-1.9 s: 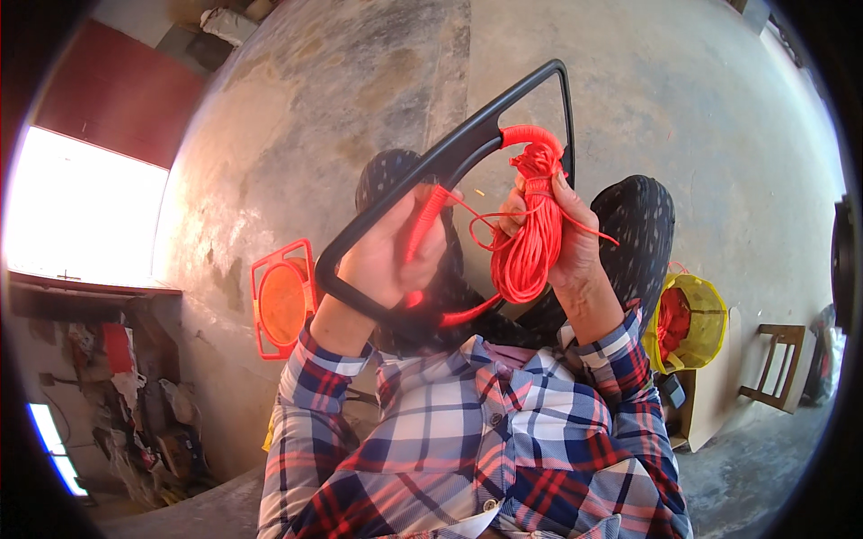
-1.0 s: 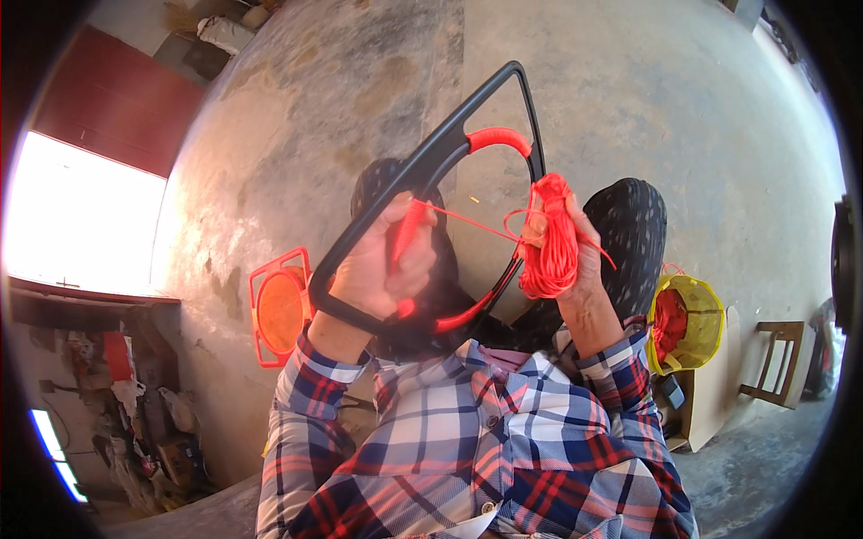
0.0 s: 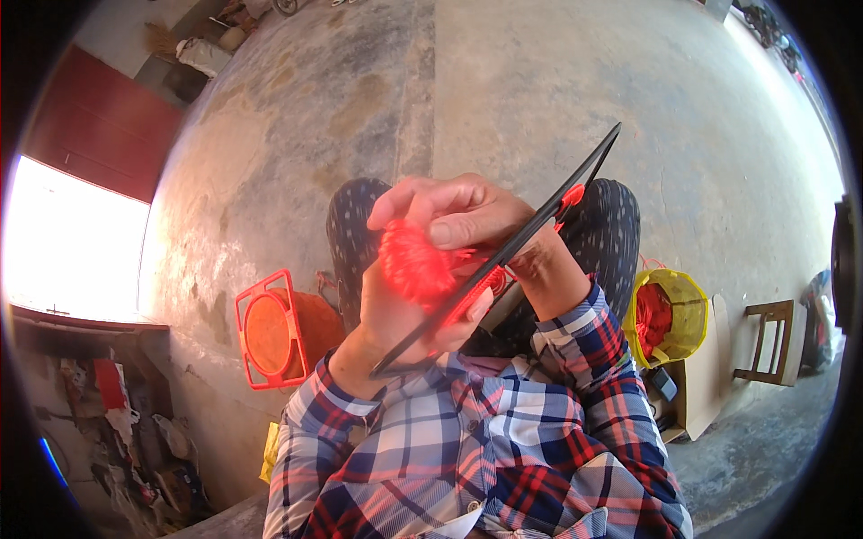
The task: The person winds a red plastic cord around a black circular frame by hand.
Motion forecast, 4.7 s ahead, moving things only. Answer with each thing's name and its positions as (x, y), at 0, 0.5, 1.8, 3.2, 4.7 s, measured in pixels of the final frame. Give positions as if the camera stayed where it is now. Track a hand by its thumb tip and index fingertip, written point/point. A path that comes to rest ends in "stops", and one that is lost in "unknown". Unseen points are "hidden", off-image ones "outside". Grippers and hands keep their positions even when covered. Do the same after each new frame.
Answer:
black frame with red-wrapped ring: (496, 256) (383, 166) (401, 248) (409, 251) (417, 254)
bundle of red plastic cord: (429, 263) (304, 217) (596, 240) (552, 291) (553, 235)
left hand: (402, 225)/(473, 252) (282, 221)/(338, 194) (452, 288)/(458, 260) (471, 265)/(479, 290) (490, 304)/(479, 308)
right hand: (437, 231)/(412, 240) (603, 235)/(541, 255) (642, 243)/(620, 210) (537, 293)/(539, 287) (555, 247)/(555, 216)

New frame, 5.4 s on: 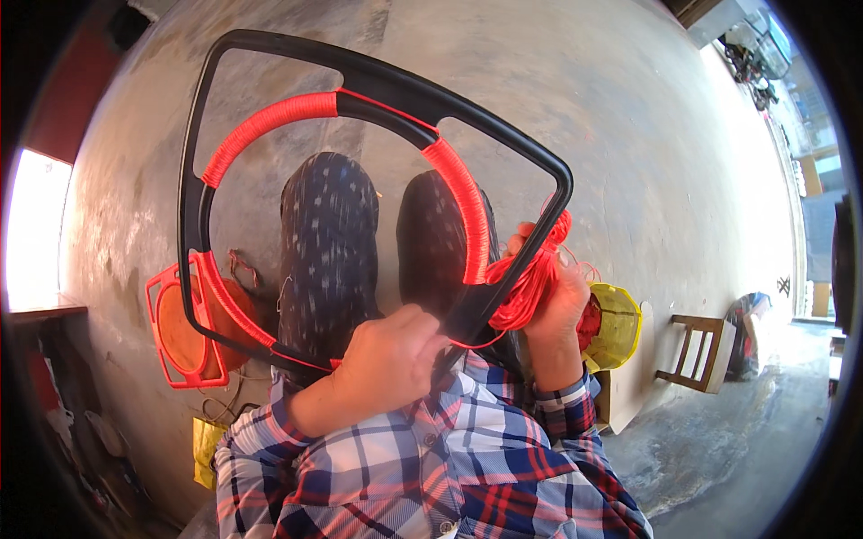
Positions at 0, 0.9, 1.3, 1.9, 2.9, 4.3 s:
black frame with red-wrapped ring: (344, 222) (349, 224) (350, 230) (353, 235) (370, 231) (353, 241)
bundle of red plastic cord: (533, 274) (488, 259) (503, 237) (492, 245) (494, 258) (475, 267)
right hand: (565, 256)/(528, 225) (491, 259)/(478, 238) (499, 230)/(499, 210) (514, 237)/(486, 212) (527, 259)/(487, 226) (475, 267)/(467, 256)

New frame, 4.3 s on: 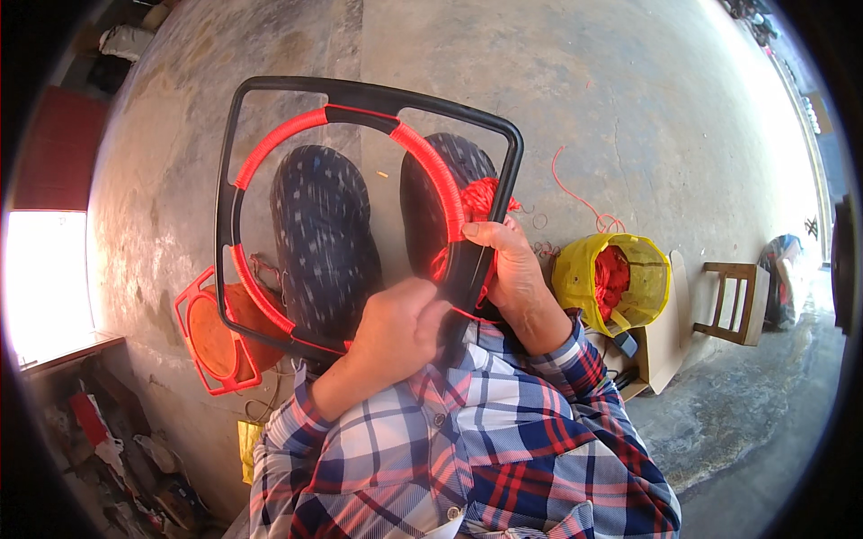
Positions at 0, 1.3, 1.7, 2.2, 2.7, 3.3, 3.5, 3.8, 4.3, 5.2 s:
black frame with red-wrapped ring: (348, 222) (326, 238) (322, 255) (323, 250) (331, 251) (343, 245) stops
bundle of red plastic cord: (475, 229) (497, 243) (565, 206) (418, 214) (423, 210) (403, 225) (406, 227) (466, 238) (634, 269) (523, 291)
left hand: (443, 304)/(429, 305) (409, 285)/(402, 303) (404, 278)/(398, 292) (407, 281)/(403, 266) (420, 281)/(414, 271) (439, 271)/(438, 285) (442, 272)/(444, 286) (433, 278)/(434, 295) (428, 276)/(422, 250) (413, 272)/(428, 281)
right hand: (475, 229)/(465, 218) (510, 210)/(491, 207) (574, 192)/(566, 170) (397, 240)/(382, 226) (468, 244)/(469, 231) (455, 283)/(460, 245) (450, 282)/(461, 246) (502, 257)/(495, 230) (669, 227)/(635, 208) (520, 262)/(501, 239)

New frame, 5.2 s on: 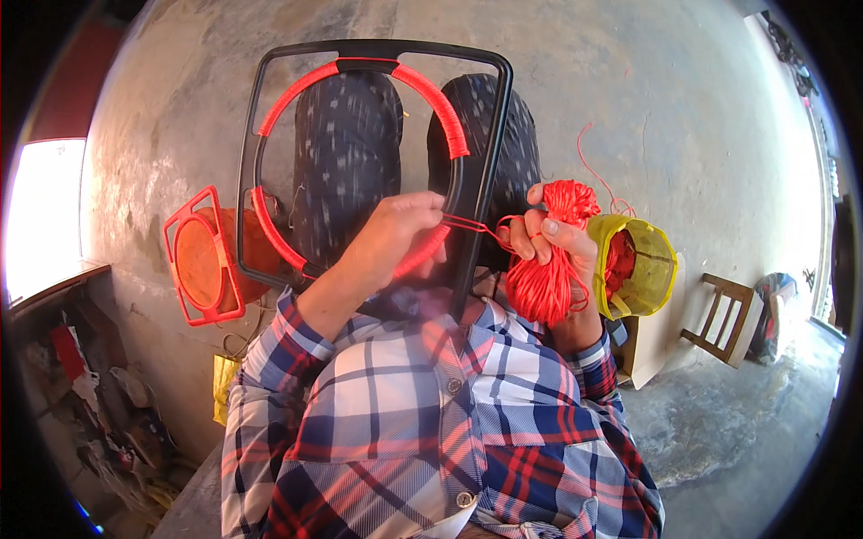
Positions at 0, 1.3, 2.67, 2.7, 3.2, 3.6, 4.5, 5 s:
black frame with red-wrapped ring: (359, 175) (373, 160) (373, 160) (373, 160) (373, 160) (373, 160) (373, 160) (368, 168)
bundle of red plastic cord: (553, 252) (538, 180) (534, 254) (532, 256) (531, 241) (525, 244) (530, 247) (534, 246)
left hand: (435, 211)/(448, 223) (336, 534)/(375, 510) (386, 163)/(379, 112) (402, 173)/(395, 116) (496, 325)/(529, 293) (595, 523)/(619, 501) (422, 163)/(409, 192) (451, 202)/(444, 247)
right hand: (556, 220)/(538, 192) (513, 221)/(521, 228) (519, 225)/(522, 218) (520, 224)/(523, 217) (510, 223)/(512, 218) (514, 221)/(513, 220) (507, 227)/(517, 225) (515, 223)/(516, 218)

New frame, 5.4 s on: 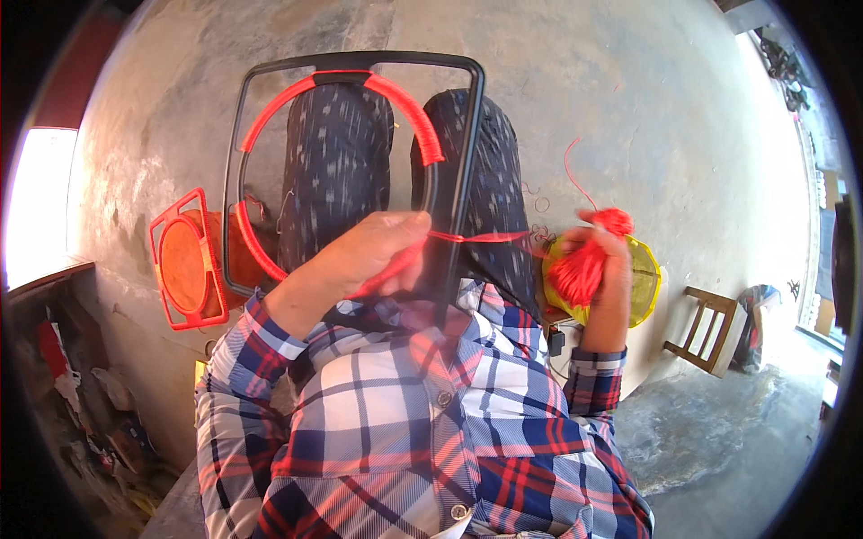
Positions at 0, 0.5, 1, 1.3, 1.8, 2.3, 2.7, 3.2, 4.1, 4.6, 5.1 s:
bundle of red plastic cord: (589, 259) (539, 278) (483, 271) (399, 220) (503, 267) (600, 254) (551, 256) (506, 266) (516, 265) (536, 266) (620, 249)
left hand: (427, 212)/(416, 258) (393, 190)/(438, 225) (392, 188)/(436, 212) (375, 209)/(393, 179) (389, 192)/(410, 188) (409, 188)/(450, 198) (417, 202)/(444, 217) (429, 223)/(435, 242) (430, 225)/(432, 243) (427, 223)/(427, 245) (423, 218)/(442, 234)
right hand: (605, 228)/(589, 216) (551, 284)/(542, 250) (492, 244)/(521, 167) (444, 218)/(454, 151) (527, 247)/(530, 240) (600, 232)/(590, 210) (543, 235)/(535, 222) (482, 254)/(489, 236) (489, 255)/(502, 241) (524, 248)/(525, 236) (638, 212)/(637, 205)

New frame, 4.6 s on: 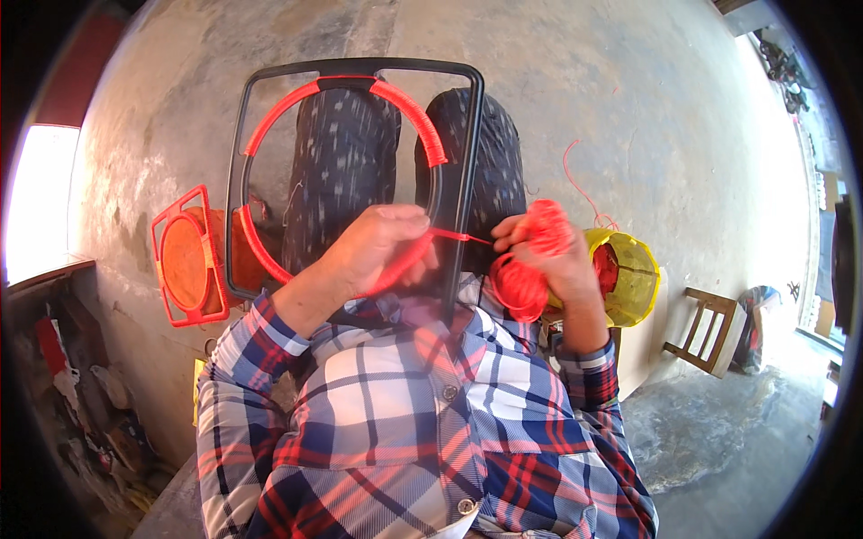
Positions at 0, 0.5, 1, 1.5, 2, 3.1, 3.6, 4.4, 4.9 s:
bundle of red plastic cord: (531, 260) (615, 244) (453, 188) (410, 180) (529, 215) (570, 251) (606, 251) (406, 208) (482, 234)
left hand: (424, 219)/(424, 241) (420, 214)/(438, 230) (403, 224)/(413, 178) (421, 230)/(444, 204) (422, 213)/(441, 207) (427, 219)/(435, 219) (392, 171)/(437, 200) (397, 213)/(400, 191) (395, 197)/(401, 175)
right hand: (519, 242)/(520, 230) (632, 208)/(631, 200) (479, 187)/(490, 156) (470, 248)/(478, 209) (574, 235)/(556, 223) (582, 225)/(573, 212) (618, 261)/(612, 233) (440, 212)/(432, 162) (509, 220)/(512, 215)

